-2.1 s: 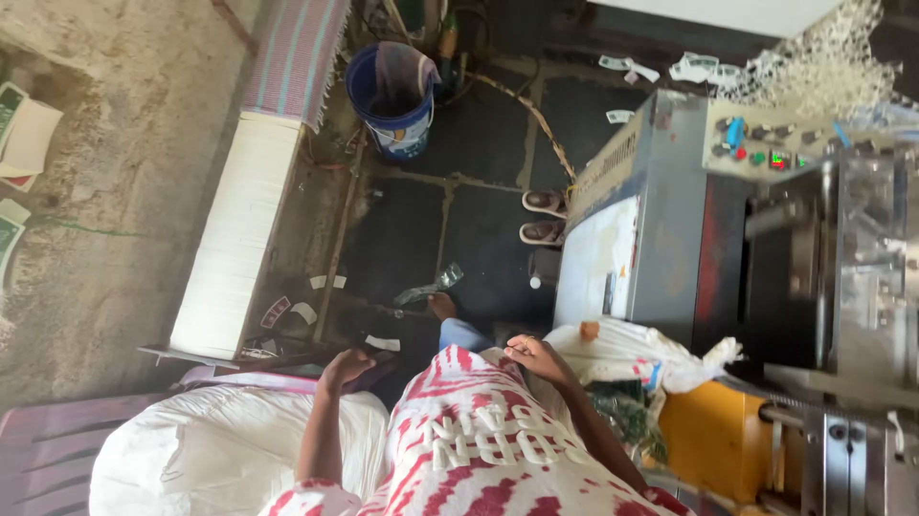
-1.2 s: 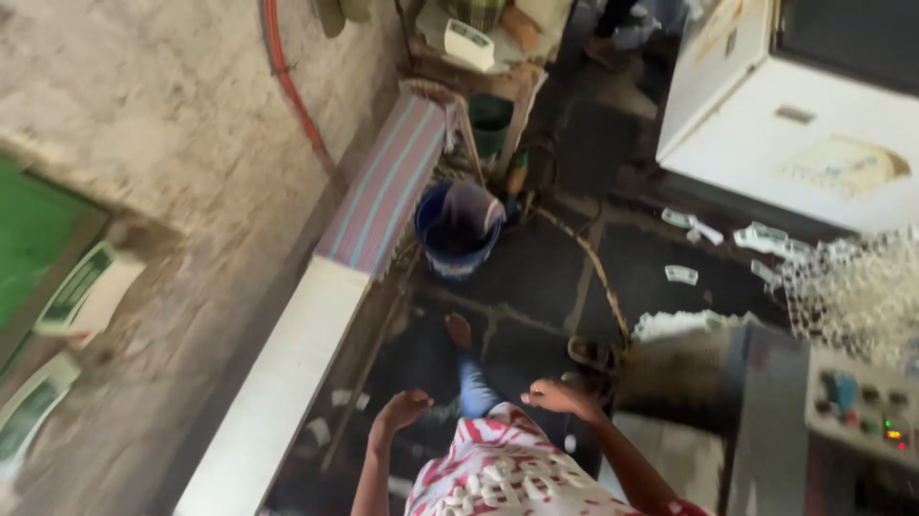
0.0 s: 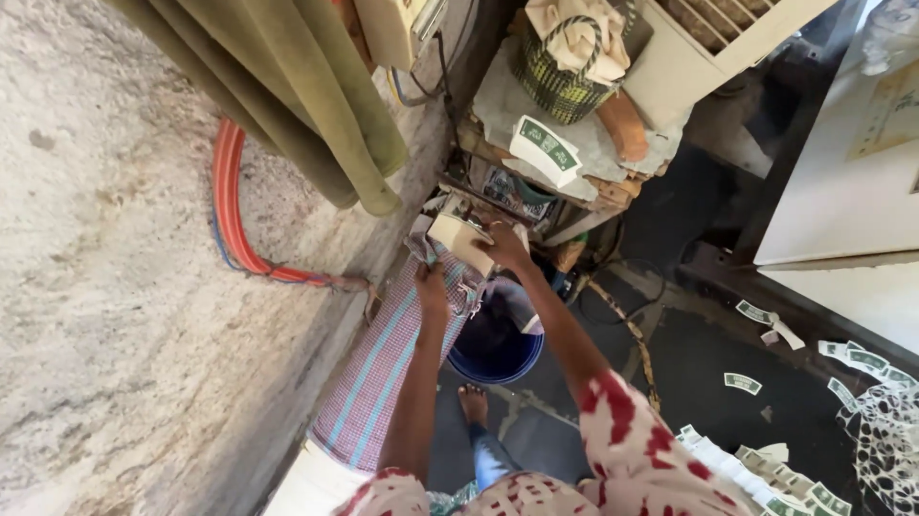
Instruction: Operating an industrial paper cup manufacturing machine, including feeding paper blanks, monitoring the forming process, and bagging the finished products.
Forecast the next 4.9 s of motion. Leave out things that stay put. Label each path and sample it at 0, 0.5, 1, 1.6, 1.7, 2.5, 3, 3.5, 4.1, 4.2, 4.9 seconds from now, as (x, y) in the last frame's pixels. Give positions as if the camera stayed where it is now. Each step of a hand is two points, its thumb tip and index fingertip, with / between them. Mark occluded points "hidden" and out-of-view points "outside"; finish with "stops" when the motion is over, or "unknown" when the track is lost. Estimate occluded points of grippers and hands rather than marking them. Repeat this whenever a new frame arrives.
pink and blue striped cloth: (391, 358) (384, 354) (389, 365) (348, 441) (348, 441) (348, 441) (348, 441) hidden hidden hidden hidden
stack of curved white paper cup blanks: (462, 241) (452, 232) (592, 269) (544, 431) (533, 412) (487, 495) outside outside outside outside outside
left hand: (441, 260)/(437, 269) (441, 252)/(436, 267) (469, 314)/(460, 294) (465, 425)/(466, 406) (467, 432)/(464, 415) (481, 462)/(509, 427) outside outside outside outside outside
right hand: (474, 239)/(477, 227) (456, 263)/(464, 224) (572, 280)/(598, 265) (541, 445)/(561, 416) (531, 424)/(548, 397) (463, 481)/(513, 459) outside outside outside outside outside

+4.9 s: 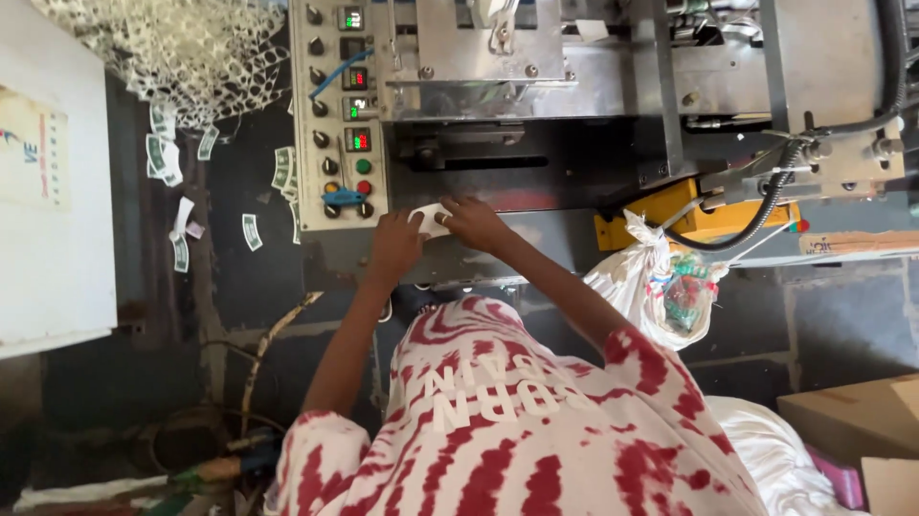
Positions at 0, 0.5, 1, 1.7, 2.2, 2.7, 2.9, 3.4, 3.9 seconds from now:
stack of curved white paper cup blanks: (431, 221) (432, 224) (432, 224) (432, 224) (417, 223) (414, 223) (414, 223) (414, 223) (407, 230)
bunch of curved white paper cup blanks: hidden (463, 267) (468, 279) (517, 222) (508, 228) (508, 228) (508, 228) (505, 224) (489, 232)
left hand: (428, 236)/(421, 216) (454, 284)/(447, 260) (455, 290)/(454, 277) (503, 226)/(503, 197) (408, 235)/(406, 213) (450, 290)/(445, 265) (445, 282)/(442, 257) (493, 231)/(482, 207) (402, 260)/(394, 248)
right hand: (451, 234)/(441, 218) (480, 280)/(470, 247) (481, 287)/(475, 272) (524, 220)/(536, 193) (430, 228)/(414, 214) (475, 281)/(465, 255) (473, 280)/(469, 258) (520, 219)/(527, 211) (437, 231)/(436, 209)

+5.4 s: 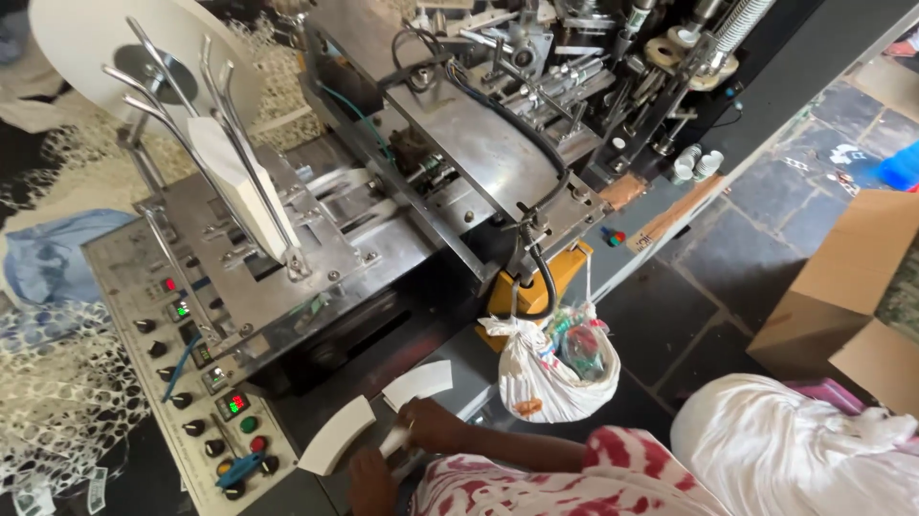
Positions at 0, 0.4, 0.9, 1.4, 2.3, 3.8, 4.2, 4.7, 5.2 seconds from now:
stack of curved white paper cup blanks: (337, 434) (337, 434) (330, 445) (344, 437) (314, 450) (314, 450) (314, 450) (314, 450) (323, 438)
left hand: (382, 464)/(374, 446) (402, 386)/(394, 375) (330, 454)/(316, 446) (346, 458)/(326, 433) (392, 422)/(387, 400) (398, 470)/(392, 454) (400, 404)/(396, 389) (337, 413)/(323, 397) (335, 436)/(323, 431)
right hand: (411, 454)/(405, 446) (432, 389)/(420, 374) (358, 436)/(339, 423) (366, 428)/(347, 420) (414, 394)/(413, 381) (419, 450)/(405, 437) (417, 369)/(417, 365) (393, 377)/(390, 369) (362, 430)/(335, 419)

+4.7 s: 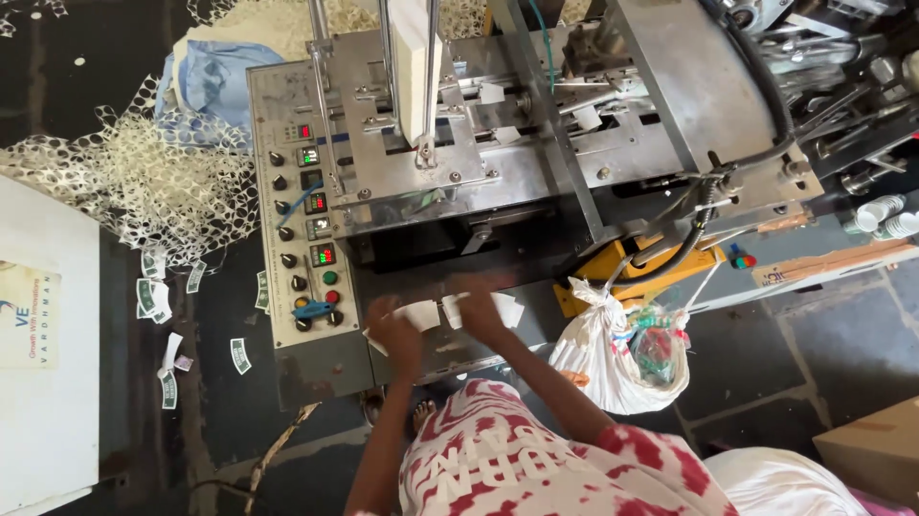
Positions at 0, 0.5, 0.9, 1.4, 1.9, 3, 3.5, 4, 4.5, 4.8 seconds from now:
stack of curved white paper cup blanks: (411, 318) (393, 331) (395, 317) stops
left hand: (402, 316)/(396, 298) (392, 336)/(384, 327) (390, 334)/(383, 310) (427, 381)/(423, 354) (447, 349)/(445, 329) (396, 345)/(393, 327) (422, 384)/(420, 362) (455, 342)/(455, 322) (457, 307)/(436, 286) (391, 340)/(389, 319)
right hand: (462, 306)/(462, 297) (418, 341)/(398, 321) (413, 327)/(397, 303) (454, 369)/(448, 349) (475, 325)/(479, 317) (417, 336)/(404, 325) (445, 379)/(442, 362) (478, 315)/(483, 316) (489, 309)/(497, 301) (413, 330)/(403, 321)

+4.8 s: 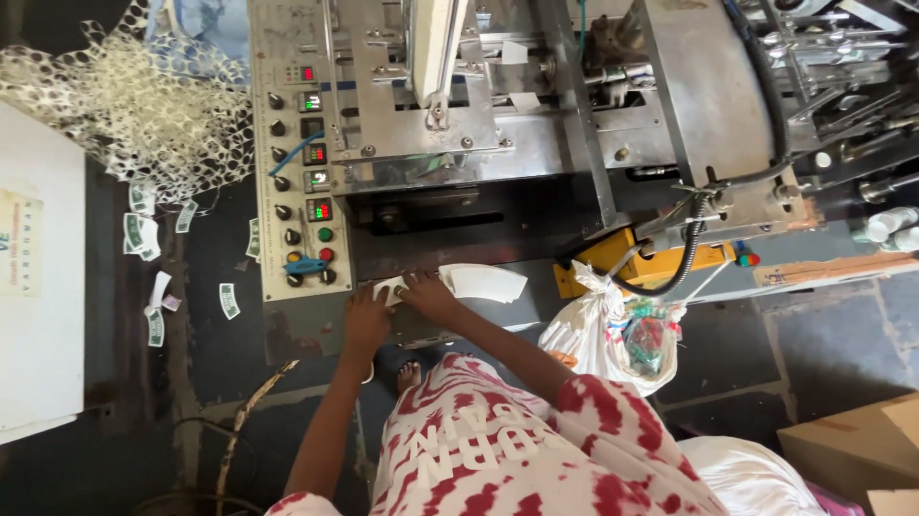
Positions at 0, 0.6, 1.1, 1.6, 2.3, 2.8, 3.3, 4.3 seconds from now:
bunch of curved white paper cup blanks: (484, 282) (484, 282) (484, 282) (485, 270) (494, 311) (503, 287) (504, 294) (494, 305)
left hand: (383, 306)/(382, 284) (422, 347)/(416, 319) (427, 330)/(428, 314) (475, 264)/(464, 245) (469, 335)/(469, 289) (486, 305)/(477, 264) (483, 313)/(480, 281) (470, 321)/(476, 289)
right hand: (406, 299)/(396, 288) (445, 358)/(437, 314) (450, 322)/(451, 305) (499, 273)/(512, 255) (505, 334)/(522, 294) (519, 304)/(536, 270) (522, 306)/(535, 273) (503, 323)/(515, 288)

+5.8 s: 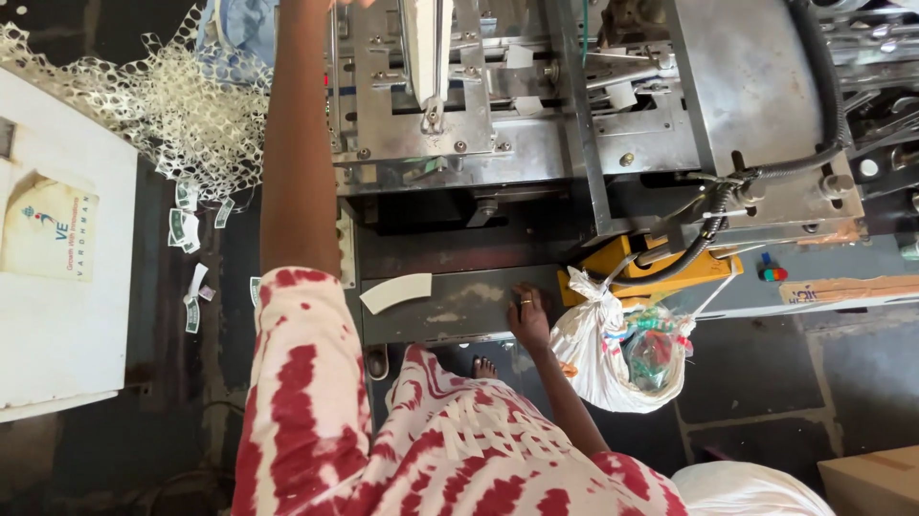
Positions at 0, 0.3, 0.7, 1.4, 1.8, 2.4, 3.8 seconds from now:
thin bunch of white paper cup blanks: hidden hidden hidden hidden hidden (423, 322) (481, 290)
right hand: (511, 303)/(515, 287) (508, 304)/(511, 288) (506, 304)/(508, 286) (405, 306)/(394, 292) (414, 294)/(403, 284) (440, 334)/(434, 312) (406, 292)/(395, 282)

